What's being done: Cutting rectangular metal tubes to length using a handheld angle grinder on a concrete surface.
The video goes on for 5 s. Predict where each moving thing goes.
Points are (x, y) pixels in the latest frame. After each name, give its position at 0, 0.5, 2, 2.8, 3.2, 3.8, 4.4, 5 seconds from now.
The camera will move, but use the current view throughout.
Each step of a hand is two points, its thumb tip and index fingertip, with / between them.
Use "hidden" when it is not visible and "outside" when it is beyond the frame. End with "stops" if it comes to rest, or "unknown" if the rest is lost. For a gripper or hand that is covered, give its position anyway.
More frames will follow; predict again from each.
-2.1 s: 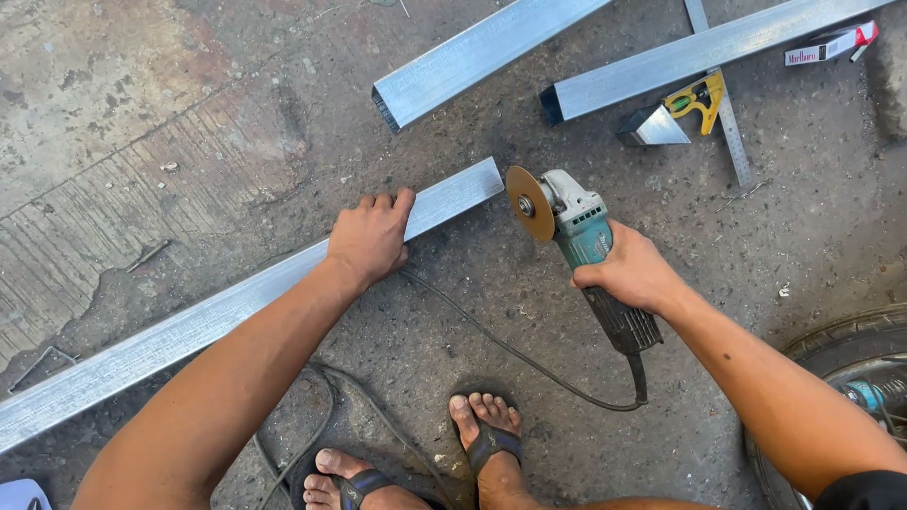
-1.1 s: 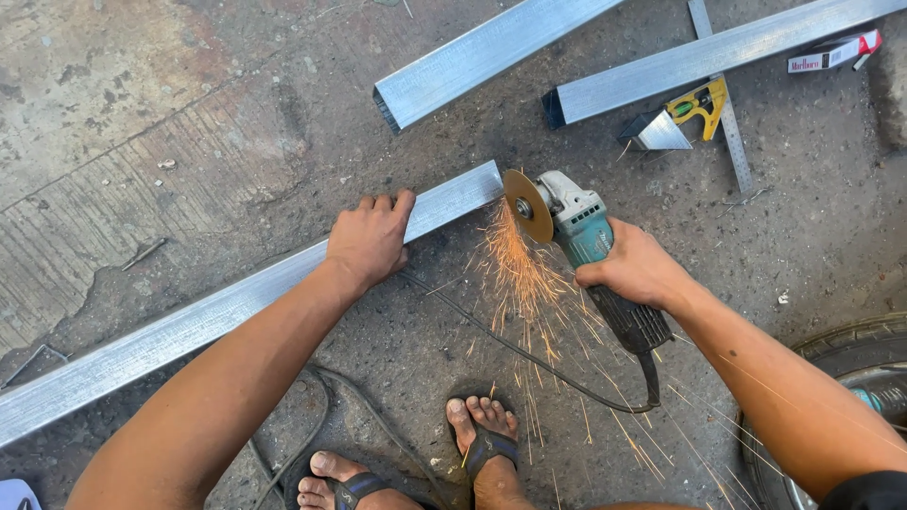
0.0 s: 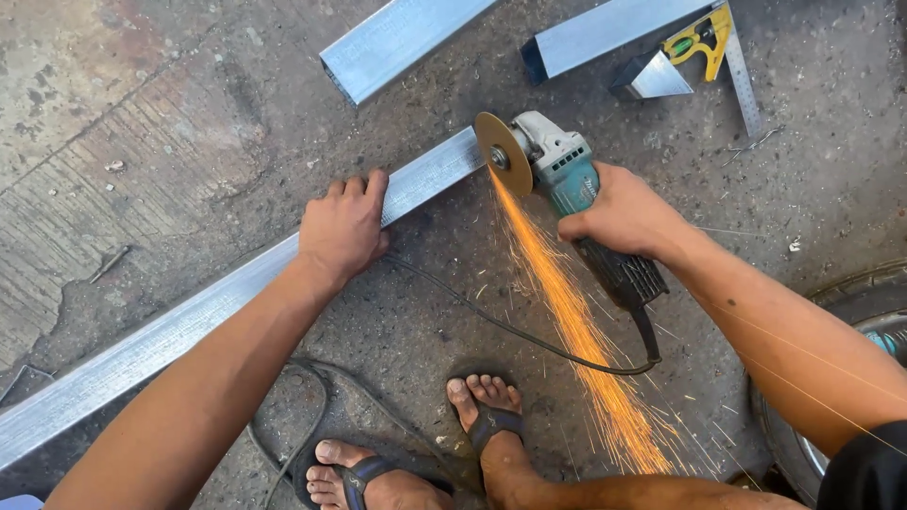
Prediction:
teal angle grinder: (578, 198) (576, 192) (578, 212) (574, 199) (575, 198) (565, 177) (589, 171) (591, 210)
long rectangular metal tube: (248, 288) (243, 288) (237, 291) (234, 294) (232, 293) (230, 294) (235, 299) (234, 303)
right hand: (551, 245)/(574, 206) (548, 237)/(572, 200) (544, 264)/(572, 224) (542, 247)/(567, 209) (541, 249)/(565, 212) (537, 226)/(562, 187) (566, 215)/(588, 174) (571, 248)/(596, 211)

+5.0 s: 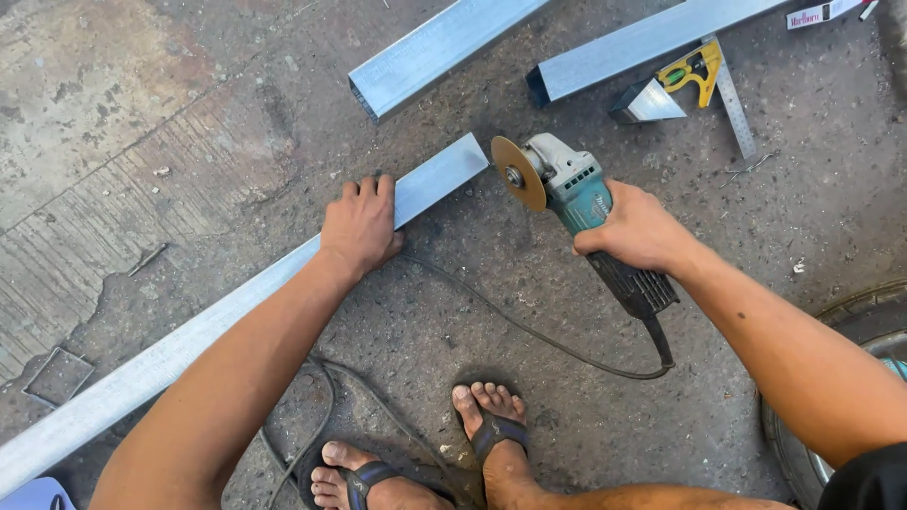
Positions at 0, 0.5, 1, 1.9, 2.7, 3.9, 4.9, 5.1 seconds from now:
teal angle grinder: (590, 215) (586, 213) (587, 210) (580, 209) (571, 194) (575, 206) (572, 197) (567, 187)
right hand: (571, 250)/(595, 217) (563, 251)/(587, 220) (566, 251)/(586, 220) (552, 256)/(574, 223) (550, 232)/(572, 201) (556, 246)/(576, 214) (547, 236)/(570, 204) (543, 232)/(565, 198)

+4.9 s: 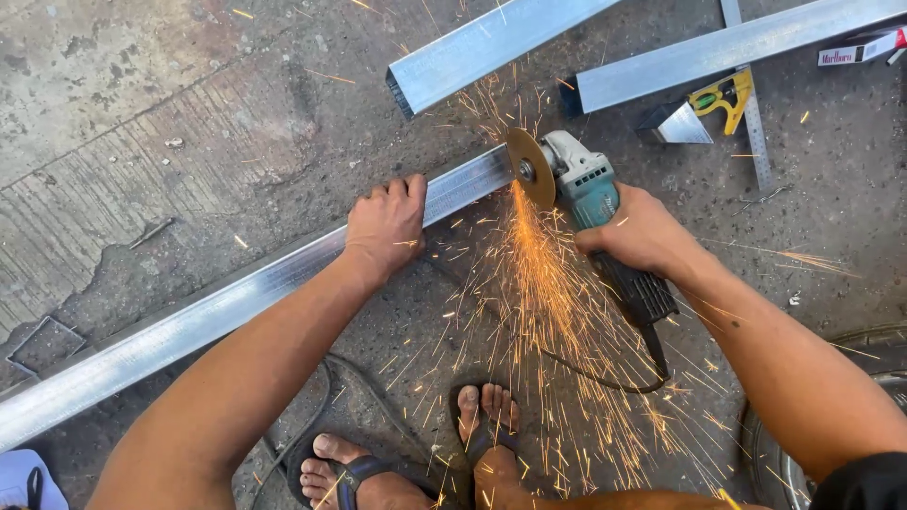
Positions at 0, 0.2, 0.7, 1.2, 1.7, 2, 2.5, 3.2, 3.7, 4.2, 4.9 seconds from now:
teal angle grinder: (597, 217) (592, 207) (592, 197) (595, 209) (643, 240) (622, 249) (621, 251) (616, 250) (612, 244) (611, 238) (610, 232)
long rectangular metal tube: (261, 290) (260, 290) (258, 290) (257, 293) (265, 298) (266, 310) (274, 308) (276, 310) stops
left hand: (410, 228)/(407, 193) (410, 228)/(408, 192) (414, 230)/(409, 193) (413, 231)/(407, 192) (434, 242)/(425, 182) (427, 253)/(419, 213) (425, 251)/(419, 213) (430, 252)/(420, 215) (426, 255)/(421, 218) (425, 253)/(422, 214) (425, 253)/(422, 208)
right hand: (569, 254)/(592, 223) (565, 250)/(588, 217) (563, 240)/(589, 206) (564, 252)/(591, 219) (624, 283)/(645, 255) (604, 285)/(626, 254) (597, 289)/(617, 259) (596, 282)/(615, 254) (591, 293)/(612, 262) (588, 291)/(612, 259) (580, 273)/(608, 243)

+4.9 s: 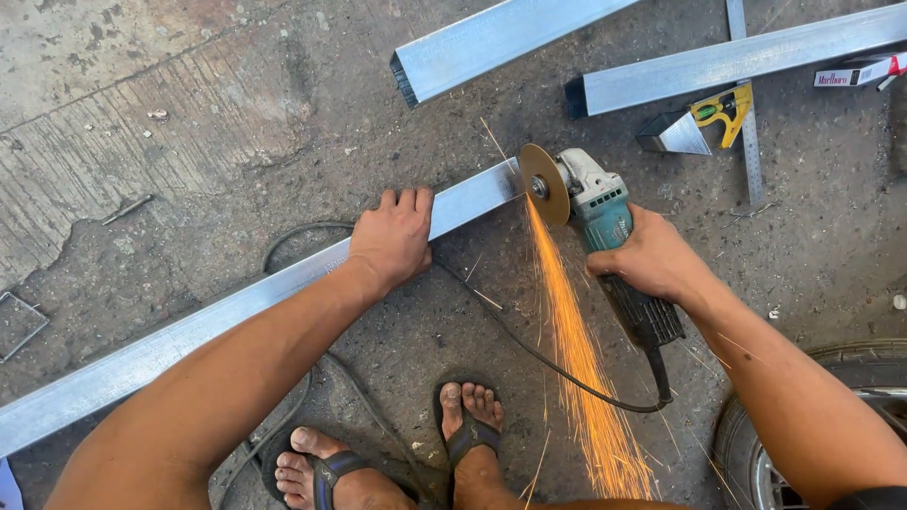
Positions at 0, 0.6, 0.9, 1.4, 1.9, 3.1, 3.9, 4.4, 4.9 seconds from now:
teal angle grinder: (609, 237) (606, 226) (604, 223) (603, 216) (600, 211) (604, 237) (595, 232) (616, 246) (635, 255)
left hand: (419, 247)/(419, 200) (420, 245)/(420, 199) (420, 246)/(420, 197) (421, 245)/(421, 196) (422, 247)/(421, 197) (422, 248)/(422, 197) (419, 245)/(421, 199) (423, 243)/(423, 193) (590, 345)/(563, 358)
right hand: (576, 277)/(605, 247) (572, 267)/(601, 235) (572, 262)/(601, 231) (574, 259)/(602, 225) (572, 256)/(598, 221) (577, 275)/(605, 242) (563, 268)/(596, 238) (593, 279)/(609, 261) (612, 265)/(598, 265)

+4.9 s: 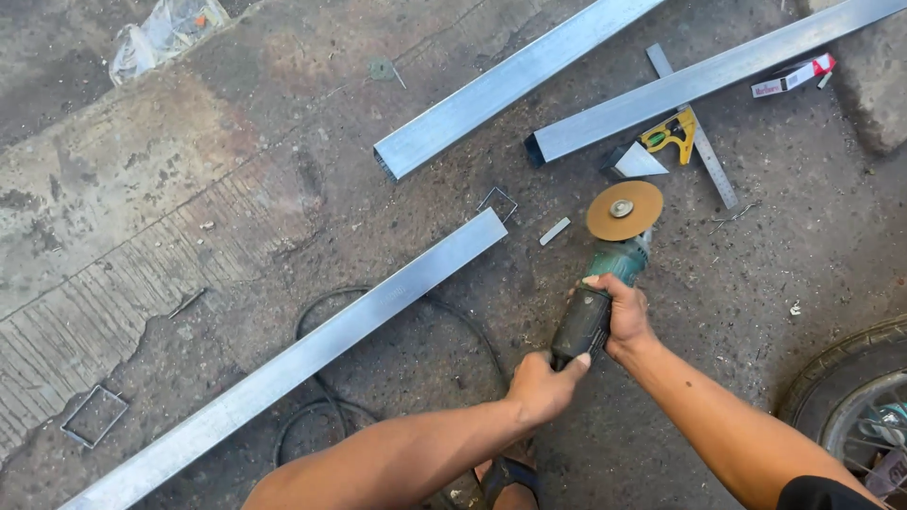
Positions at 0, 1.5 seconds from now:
teal angle grinder: (609, 269) (673, 294)
long rectangular metal tube: (298, 363) outside
left hand: (587, 358)/(568, 377) (138, 503)/(161, 410)
right hand: (592, 282)/(582, 285) (630, 351)/(668, 363)

